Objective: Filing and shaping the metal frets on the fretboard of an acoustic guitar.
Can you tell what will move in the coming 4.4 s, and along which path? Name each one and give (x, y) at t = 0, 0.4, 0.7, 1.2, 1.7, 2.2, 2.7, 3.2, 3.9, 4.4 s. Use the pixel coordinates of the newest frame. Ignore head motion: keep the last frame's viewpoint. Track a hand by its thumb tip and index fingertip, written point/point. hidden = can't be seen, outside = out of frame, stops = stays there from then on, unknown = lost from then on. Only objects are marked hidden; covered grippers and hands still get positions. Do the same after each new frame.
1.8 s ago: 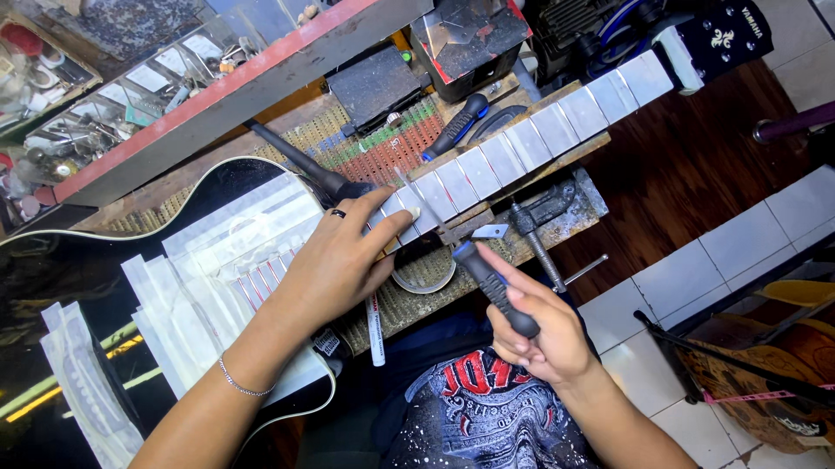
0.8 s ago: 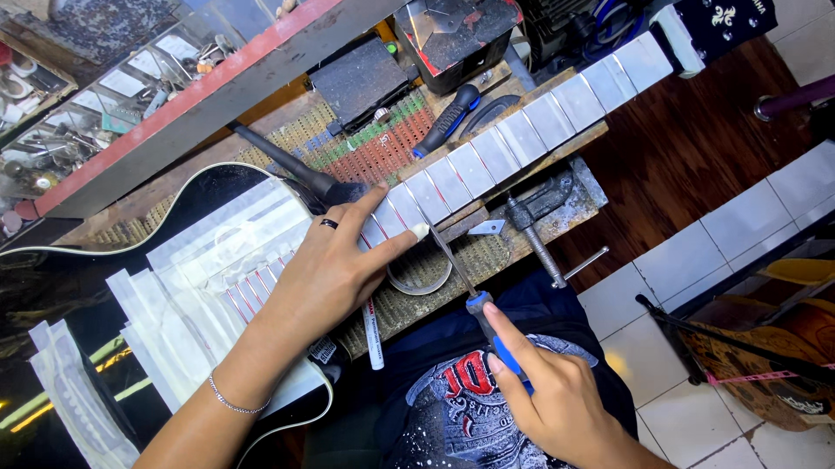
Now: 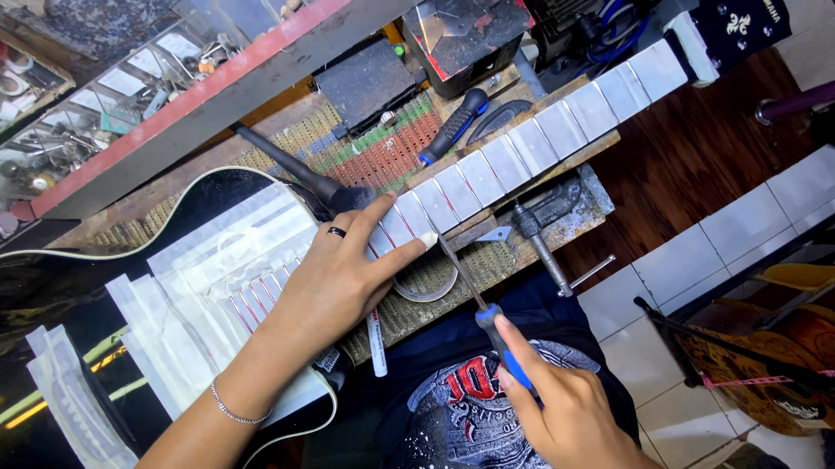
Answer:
fret file with blue and grey handle: (489, 319) (496, 300) (496, 326) (468, 290) (482, 271) (497, 329) (492, 321) (496, 288) (497, 297) (491, 301)
right hand: (504, 380)/(504, 319) (517, 361)/(513, 296) (516, 385)/(510, 326) (484, 349)/(482, 289) (499, 332)/(497, 270) (516, 389)/(510, 330) (507, 377)/(504, 319) (524, 342)/(512, 279) (545, 339)/(512, 287) (534, 338)/(503, 288)

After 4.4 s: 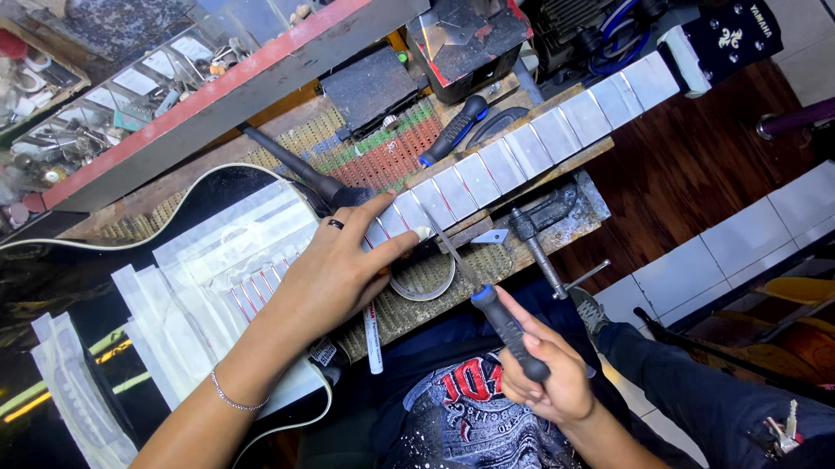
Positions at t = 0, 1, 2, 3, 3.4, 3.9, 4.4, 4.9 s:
fret file with blue and grey handle: (485, 301) (463, 272) (468, 263) (465, 292) (462, 269) (455, 256) (463, 274) (475, 284)
left hand: (379, 266)/(412, 235) (380, 262)/(407, 227) (381, 262)/(408, 227) (379, 266)/(407, 229) (385, 266)/(403, 214) stops
right hand: (526, 338)/(498, 289) (486, 319)/(480, 264) (506, 304)/(482, 251) (475, 352)/(465, 302) (489, 325)/(479, 264) (482, 309)/(470, 250) (484, 332)/(473, 271) (509, 337)/(492, 276)

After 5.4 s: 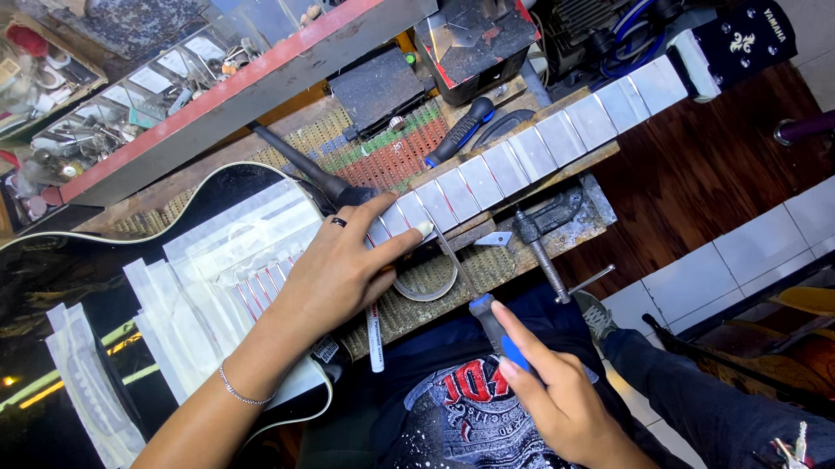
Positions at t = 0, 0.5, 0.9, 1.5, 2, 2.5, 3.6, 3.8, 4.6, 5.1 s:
fret file with blue and grey handle: (483, 309) (494, 320) (474, 278) (478, 299) (478, 290) (470, 286) (559, 324) (543, 325) (519, 308) (510, 317)
left hand: (387, 263)/(416, 233) (397, 259)/(419, 238) (391, 264)/(420, 238) (389, 264)/(404, 219) (388, 265)/(404, 217) (388, 266)/(404, 219) (387, 264)/(416, 221) (389, 268)/(400, 210) (386, 264)/(392, 187) (392, 266)/(397, 189)
right hand: (507, 365)/(496, 302) (526, 368)/(513, 314) (510, 323)/(494, 270) (509, 345)/(497, 292) (514, 333)/(493, 283) (498, 333)/(488, 280) (541, 377)/(577, 314) (535, 369)/(556, 319) (529, 346)/(532, 318) (530, 370)/(522, 317)

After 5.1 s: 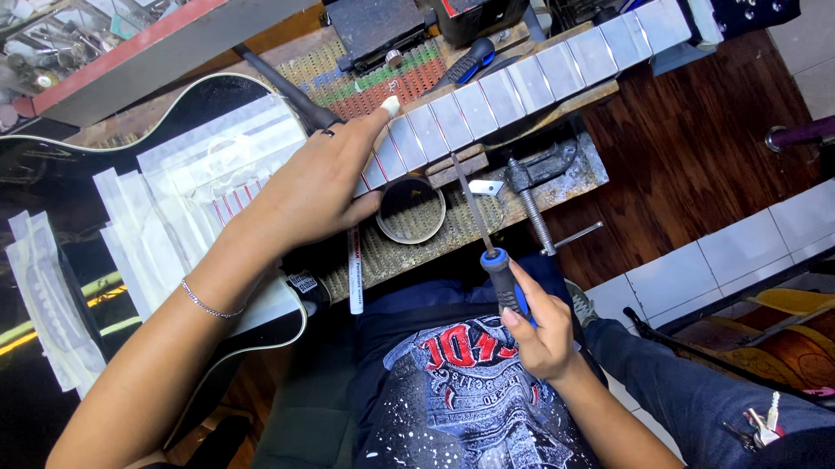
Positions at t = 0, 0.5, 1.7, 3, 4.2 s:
fret file with blue and grey handle: (494, 262) (483, 252) (496, 200) (523, 285) (510, 226)
left hand: (377, 197)/(388, 111) (376, 194)/(391, 127) (379, 194)/(386, 124) (387, 195)/(376, 116) (404, 187)/(407, 117)
right hand: (510, 314)/(507, 264) (514, 303)/(501, 250) (521, 255)/(516, 200) (465, 273)/(471, 268) (513, 284)/(511, 240)

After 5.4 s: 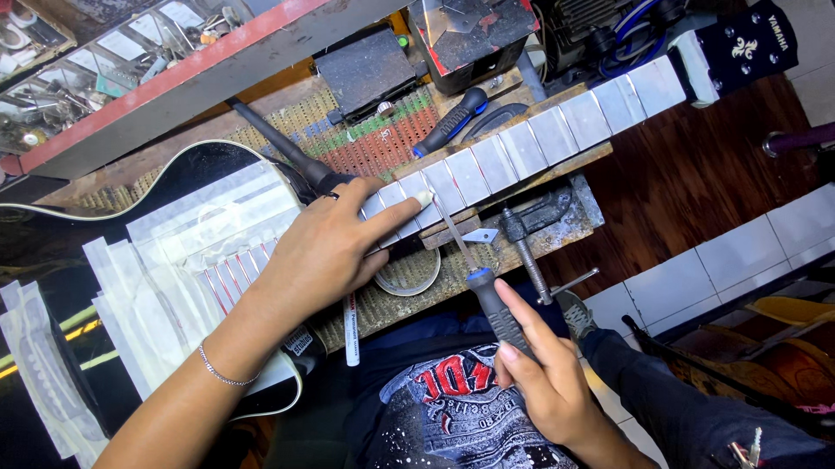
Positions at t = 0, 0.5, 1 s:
right hand: (508, 344)/(500, 283) (499, 350)/(493, 290) (488, 346)/(485, 287)

